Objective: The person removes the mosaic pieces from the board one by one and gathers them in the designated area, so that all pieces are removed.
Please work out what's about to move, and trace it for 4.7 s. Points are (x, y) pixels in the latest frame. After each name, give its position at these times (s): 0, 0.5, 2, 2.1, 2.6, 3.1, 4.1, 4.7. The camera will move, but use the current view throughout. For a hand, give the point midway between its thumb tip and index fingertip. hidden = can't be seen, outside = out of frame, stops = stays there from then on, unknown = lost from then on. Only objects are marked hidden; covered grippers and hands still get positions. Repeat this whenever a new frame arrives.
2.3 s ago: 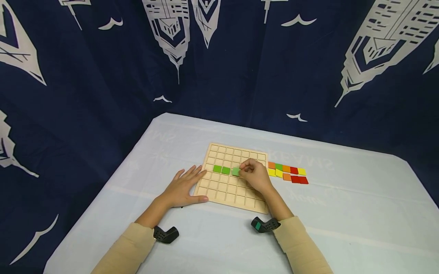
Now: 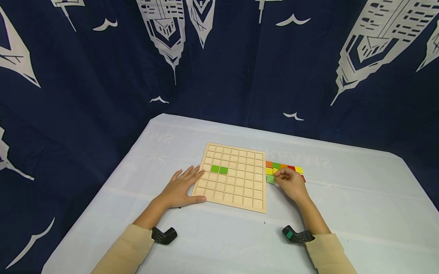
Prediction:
right hand: (280, 177) (278, 178) (256, 171) (253, 171) (243, 171) (234, 169) (231, 171) (231, 171)

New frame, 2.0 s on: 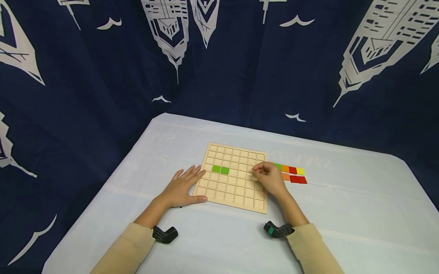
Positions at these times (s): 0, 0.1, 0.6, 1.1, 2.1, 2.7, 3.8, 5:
green square tile: (224, 170) (224, 170) (224, 170) (224, 170) (224, 170) (224, 170) (225, 170) (246, 174)
right hand: (258, 172) (255, 172) (244, 171) (236, 170) (233, 171) (232, 171) (234, 170) (255, 173)

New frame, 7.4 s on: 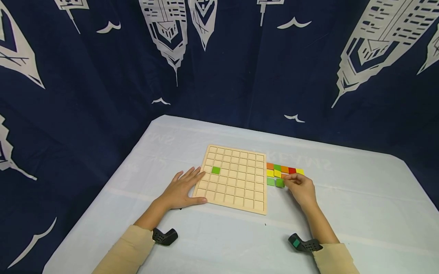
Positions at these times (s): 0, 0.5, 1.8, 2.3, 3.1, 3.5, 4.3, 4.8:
right hand: (289, 179) (288, 179) (258, 170) (245, 167) (227, 169) stops

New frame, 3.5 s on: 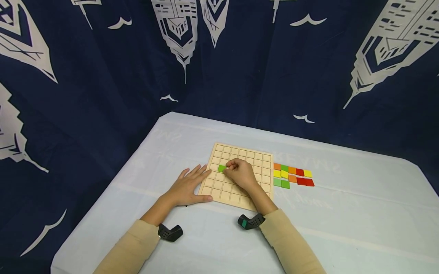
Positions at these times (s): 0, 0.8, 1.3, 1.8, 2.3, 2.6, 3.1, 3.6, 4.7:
green square tile: (222, 168) (222, 168) (222, 168) (223, 168) (232, 169) (238, 172) (254, 175) (267, 178) (288, 184)
right hand: (230, 169) (229, 169) (230, 168) (232, 167) (241, 168) (247, 170) (263, 174) (277, 177) (299, 182)

